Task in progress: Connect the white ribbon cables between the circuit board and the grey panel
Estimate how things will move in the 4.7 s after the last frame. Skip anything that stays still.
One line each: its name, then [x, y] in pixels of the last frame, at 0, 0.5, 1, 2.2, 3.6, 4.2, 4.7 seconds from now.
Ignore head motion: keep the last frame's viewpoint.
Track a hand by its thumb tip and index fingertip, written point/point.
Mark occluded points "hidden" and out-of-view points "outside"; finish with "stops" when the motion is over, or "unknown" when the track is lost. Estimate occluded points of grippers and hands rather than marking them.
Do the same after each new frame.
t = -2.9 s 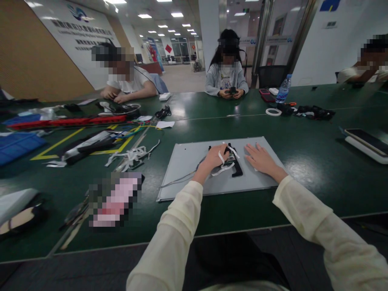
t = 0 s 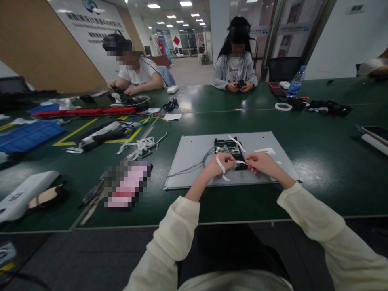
white ribbon strip: [222, 167] [225, 168] [232, 168] [226, 147] [204, 153] stops
left hand: [236, 163]/[235, 166] [234, 161]/[234, 164] [236, 162]/[234, 161] [230, 141]/[233, 139] [209, 156]/[208, 147] [202, 161]/[204, 156] [202, 165]/[206, 160]
right hand: [246, 162]/[245, 164] [247, 158]/[246, 160] [247, 160]/[248, 159] [245, 156]/[241, 150] [227, 146]/[223, 144] [214, 153]/[213, 153] [212, 155]/[212, 154]

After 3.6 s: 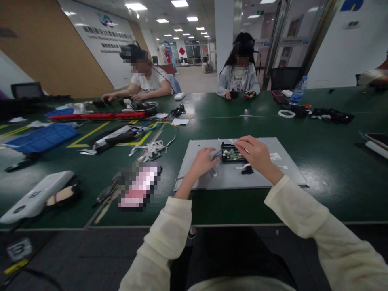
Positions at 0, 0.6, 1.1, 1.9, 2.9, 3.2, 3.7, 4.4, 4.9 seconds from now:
left hand: [217, 158]/[217, 150] [211, 163]/[212, 158] [210, 167]/[215, 162] [208, 163]/[210, 162] [207, 164]/[211, 160] [207, 163]/[212, 157] [208, 165]/[214, 155] [203, 155]/[206, 151] [206, 152]/[207, 152]
right hand: [237, 148]/[233, 147] [223, 155]/[222, 155] [221, 157]/[221, 156] [219, 161]/[215, 159] [216, 166]/[213, 165] [215, 167]/[213, 167] [212, 172]/[210, 168] [212, 174]/[210, 170] [215, 173]/[213, 173]

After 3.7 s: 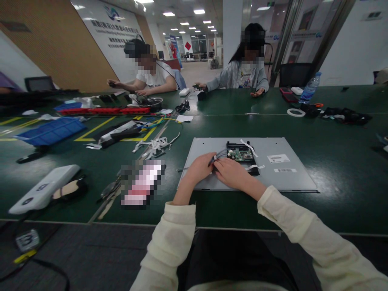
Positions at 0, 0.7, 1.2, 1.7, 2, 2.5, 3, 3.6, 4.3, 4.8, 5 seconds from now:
left hand: [212, 164]/[218, 154] [207, 154]/[210, 150] [210, 151]/[211, 150] [214, 154]/[211, 153] [213, 155]/[210, 155] [209, 152]/[211, 151] [214, 153]/[215, 150] [213, 146]/[213, 147] [214, 156]/[215, 153] [214, 156]/[215, 146] [212, 154]/[213, 146]
right hand: [216, 172]/[215, 167] [216, 173]/[214, 169] [219, 173]/[217, 173] [223, 173]/[220, 174] [224, 170]/[220, 170] [226, 159]/[221, 156] [227, 155]/[222, 152] [221, 165]/[216, 163] [222, 170]/[217, 168] [218, 175]/[213, 170] [216, 180]/[212, 170]

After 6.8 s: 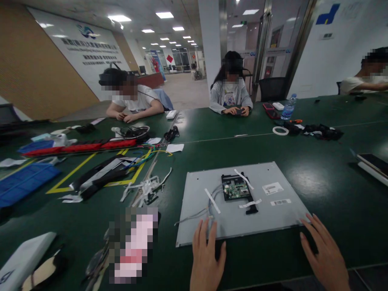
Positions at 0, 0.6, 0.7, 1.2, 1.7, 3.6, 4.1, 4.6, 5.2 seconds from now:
grey metal panel: [239, 200] [239, 200] [239, 200] [248, 202] [287, 189] [322, 181] stops
circuit board in black frame with wires: [236, 188] [236, 188] [236, 188] [236, 188] [236, 188] [236, 188] [236, 188] [267, 176] [312, 157]
white ribbon strip: [244, 178] [244, 178] [244, 178] [244, 178] [244, 178] hidden [329, 166] hidden hidden
left hand: [221, 244]/[218, 223] [224, 244]/[222, 228] [223, 244]/[220, 229] [218, 243]/[215, 228] [219, 244]/[214, 228] [224, 246]/[226, 237] [242, 189]/[245, 188] [239, 194]/[242, 193] [240, 195]/[243, 193]
right hand: [302, 240]/[302, 220] [303, 237]/[302, 216] [287, 243]/[280, 216] [262, 232]/[253, 205] [276, 204]/[278, 185] unknown

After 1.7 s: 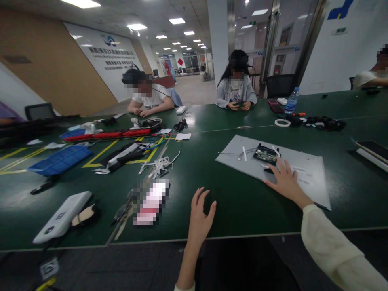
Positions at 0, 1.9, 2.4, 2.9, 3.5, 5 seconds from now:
grey metal panel: [276, 167] [309, 160] stops
circuit board in black frame with wires: [266, 155] [266, 155] [266, 155] [279, 148] [297, 138] [238, 172]
white ribbon strip: [277, 151] hidden [318, 149] hidden hidden [243, 164]
left hand: [212, 202]/[210, 191] [217, 205]/[219, 199] [236, 165]/[239, 165] [233, 170]/[236, 170] [234, 171]/[237, 170] [235, 171]/[233, 163]

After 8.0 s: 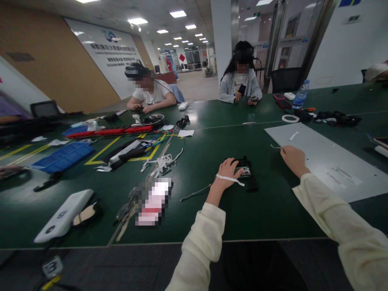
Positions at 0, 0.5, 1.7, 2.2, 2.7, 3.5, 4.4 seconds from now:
white ribbon strip: [278, 147] [220, 176] [221, 185] [219, 186] [219, 185] [221, 185] [219, 183]
white ribbon strip: [294, 136] [294, 136] hidden hidden [293, 131] [226, 169] [232, 175]
right hand: [274, 152]/[276, 146] [231, 180]/[225, 177] unknown

